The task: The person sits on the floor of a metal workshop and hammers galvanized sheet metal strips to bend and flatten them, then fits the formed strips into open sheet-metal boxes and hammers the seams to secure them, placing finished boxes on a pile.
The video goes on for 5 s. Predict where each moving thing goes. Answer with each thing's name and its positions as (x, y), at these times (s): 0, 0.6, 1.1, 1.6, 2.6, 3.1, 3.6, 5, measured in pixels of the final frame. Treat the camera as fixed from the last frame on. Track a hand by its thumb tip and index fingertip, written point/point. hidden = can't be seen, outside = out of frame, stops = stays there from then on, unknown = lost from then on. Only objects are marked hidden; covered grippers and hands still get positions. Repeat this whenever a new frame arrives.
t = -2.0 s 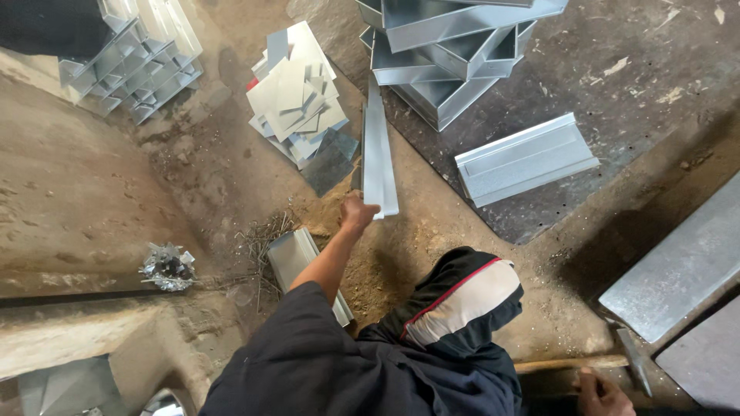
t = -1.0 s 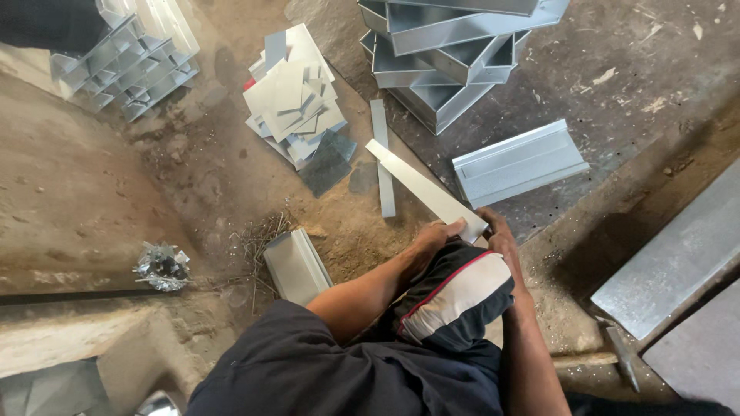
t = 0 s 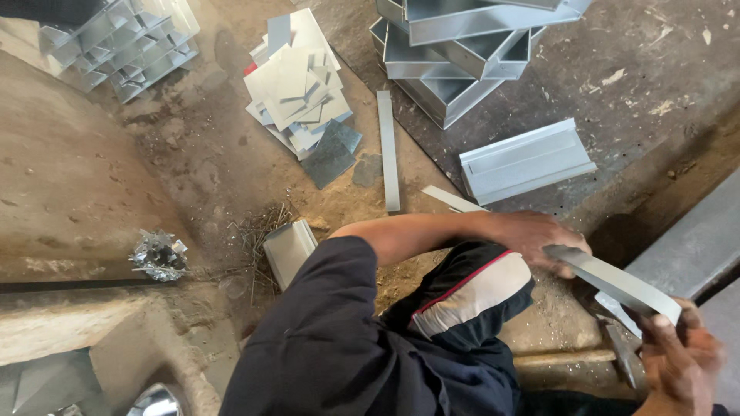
narrow galvanized metal strip: (555, 250) (565, 264) (533, 249) (531, 248) (539, 171) (536, 179) (515, 197) (721, 380)
wooden-handled hammer: (578, 358) (589, 382) (673, 373) (689, 367) (600, 388) (597, 389) (614, 378) (614, 378)
left hand: (570, 279)/(588, 258) (595, 299)/(619, 274) (564, 284)/(581, 265) (563, 284)/(579, 267) (536, 170)/(547, 155) (515, 176)/(527, 164) (555, 183)/(566, 171) (675, 388)/outside
right hand: (655, 316)/(660, 302) (568, 374)/(562, 377) (645, 392)/(626, 397) (645, 387)/(628, 397) (584, 396)/(558, 391) (558, 385)/(543, 390) (554, 327)/(563, 320) outside

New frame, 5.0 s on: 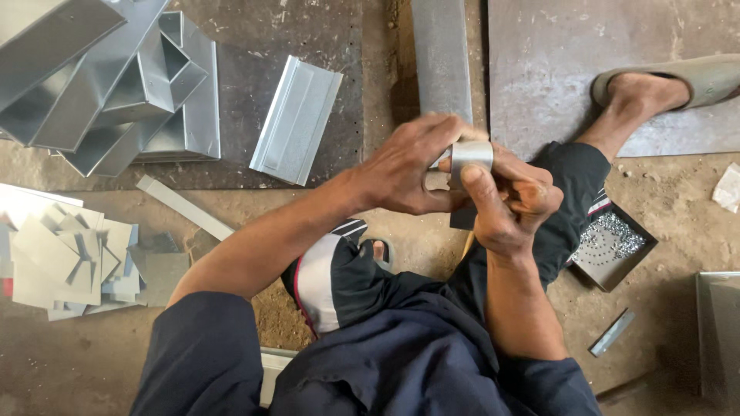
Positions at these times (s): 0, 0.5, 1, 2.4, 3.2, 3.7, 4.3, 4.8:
narrow galvanized metal strip: (468, 173) (459, 130) (392, 164) (400, 151) (362, 150) (308, 115) (306, 127) (306, 127)
narrow galvanized metal strip: (186, 209) (186, 209) (186, 209) (186, 209) (186, 209) (186, 209) (186, 209) (196, 228)
wooden-handled hammer: (468, 243) (477, 221) (480, 212) (461, 138) (515, 181) (487, 204) (482, 208) (465, 217)
left hand: (465, 198)/(478, 130) (468, 148)/(468, 85) (412, 152)/(408, 144) (417, 148)/(409, 139) (376, 134)/(366, 126) (311, 103)/(306, 89) (301, 100)/(289, 89) (215, 234)/(198, 238)
right hand: (469, 165)/(463, 161) (504, 98)/(489, 87) (467, 220)/(478, 221) (471, 164)/(479, 181) (508, 195)/(489, 214) (487, 206)/(473, 223) (475, 213)/(472, 224) (480, 215)/(480, 214)

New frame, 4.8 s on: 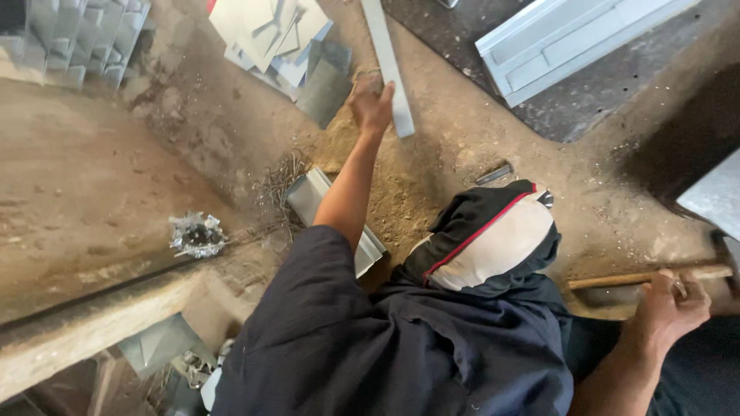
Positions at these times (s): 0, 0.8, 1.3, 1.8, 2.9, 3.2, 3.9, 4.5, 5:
narrow galvanized metal strip: (387, 64) (389, 66) (485, 108) (573, 159) (602, 157) (601, 155) (602, 144) outside (604, 60)
wooden-handled hammer: (653, 276) (654, 278) (654, 278) (654, 278) outside outside outside (672, 282) (696, 282)
left hand: (396, 83)/(379, 73) (399, 107)/(398, 110) (512, 150)/(513, 154) (562, 197)/(606, 154) (636, 186)/(670, 155) (639, 183)/(668, 153) (647, 167)/(674, 134) outside (658, 18)/outside
right hand: (663, 284)/(661, 281) (588, 249)/(588, 240) (527, 172)/(547, 146) (667, 213)/(686, 193) (738, 324)/(720, 322) (727, 317)/(698, 317) (691, 305)/(655, 311) (622, 276)/(608, 281) (597, 195)/(632, 174)

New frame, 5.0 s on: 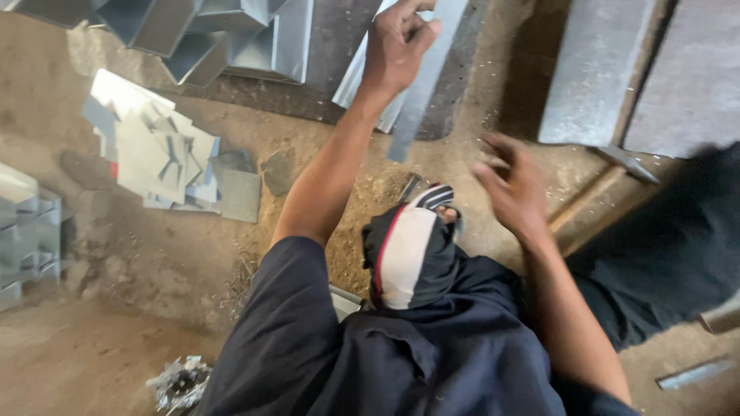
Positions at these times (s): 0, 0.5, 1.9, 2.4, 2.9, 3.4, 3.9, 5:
narrow galvanized metal strip: (425, 69) (602, 139) (515, 122) (517, 118) (519, 116) (515, 115) (467, 133) (387, 35)
wooden-handled hammer: (590, 194) (590, 194) (641, 198) (701, 125) (641, 130) (618, 158) (584, 202) (581, 191)
left hand: (433, 29)/(432, 9) (514, 217)/(602, 130) (539, 109)/(525, 102) (543, 105)/(527, 97) (543, 106)/(527, 99) (545, 103)/(530, 95) (496, 137)/(498, 104) (399, 13)/(393, 2)
right hand: (479, 168)/(494, 140) (543, 165)/(541, 163) (627, 211)/(609, 217) (646, 177)/(624, 200) (604, 168)/(605, 190) (589, 187)/(585, 197) (563, 196)/(562, 207) (542, 200)/(542, 215)

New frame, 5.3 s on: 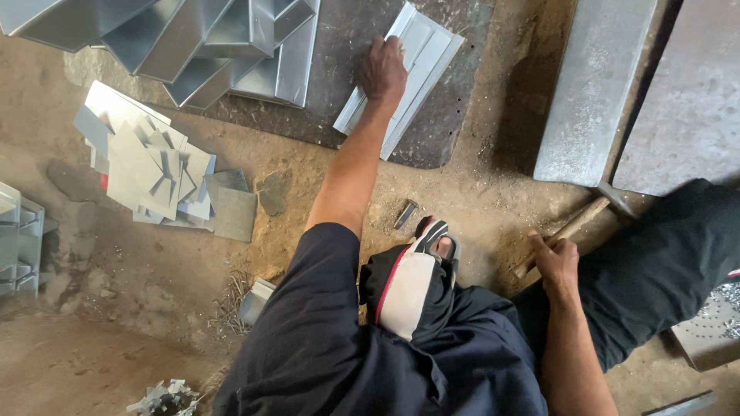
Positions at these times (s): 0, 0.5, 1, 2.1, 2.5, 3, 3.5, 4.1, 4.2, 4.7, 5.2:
wooden-handled hammer: (571, 228) (565, 228) (572, 230) (556, 232) stops
open square sheet-metal box: (52, 14) (52, 14) (52, 14) (52, 14) (52, 14) (52, 14) (312, 63) (600, 118) (597, 119) (630, 50) (630, 50)
left hand: (405, 48)/(400, 39) (379, 124)/(375, 86) (375, 75)/(367, 88) (362, 69)/(373, 78) (367, 70)/(374, 88) (287, 86)/(269, 68) unknown
right hand: (532, 233)/(535, 245) (528, 232)/(528, 245) (539, 234)/(539, 249) (573, 240)/(591, 235) (569, 241)/(579, 235) (587, 254)/(593, 250) (615, 263)/(613, 259) (679, 183)/(671, 166) (666, 183)/(656, 169) (662, 224)/(647, 228) (623, 249)/(618, 250)

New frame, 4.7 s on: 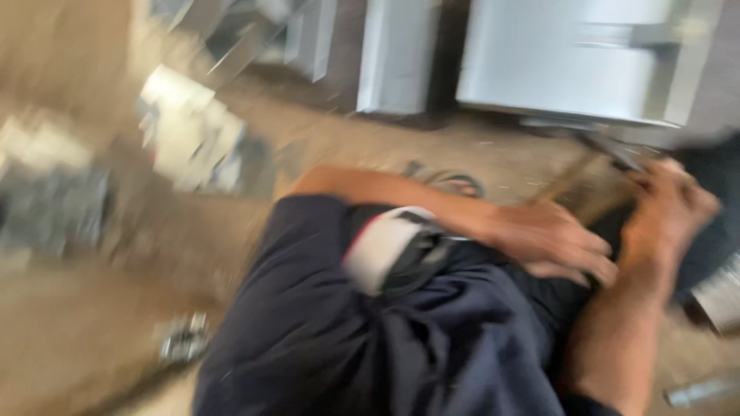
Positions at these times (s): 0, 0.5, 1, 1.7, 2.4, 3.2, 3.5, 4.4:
narrow galvanized metal strip: hidden hidden (429, 50) (456, 8) outside (451, 26) outside hidden
narrow galvanized metal strip: hidden hidden (392, 35) outside outside outside outside hidden
galvanized panel with folded edges: (399, 49) (399, 49) (406, 48) (424, 13) (496, 1) outside outside (564, 41)
right hand: (666, 167)/(651, 174) (628, 198)/(624, 202) (654, 150)/(634, 154) (447, 31)/(481, 38) (555, 49)/(606, 57) (468, 117)/outside (572, 172)/(613, 179) (574, 85)/(573, 83)

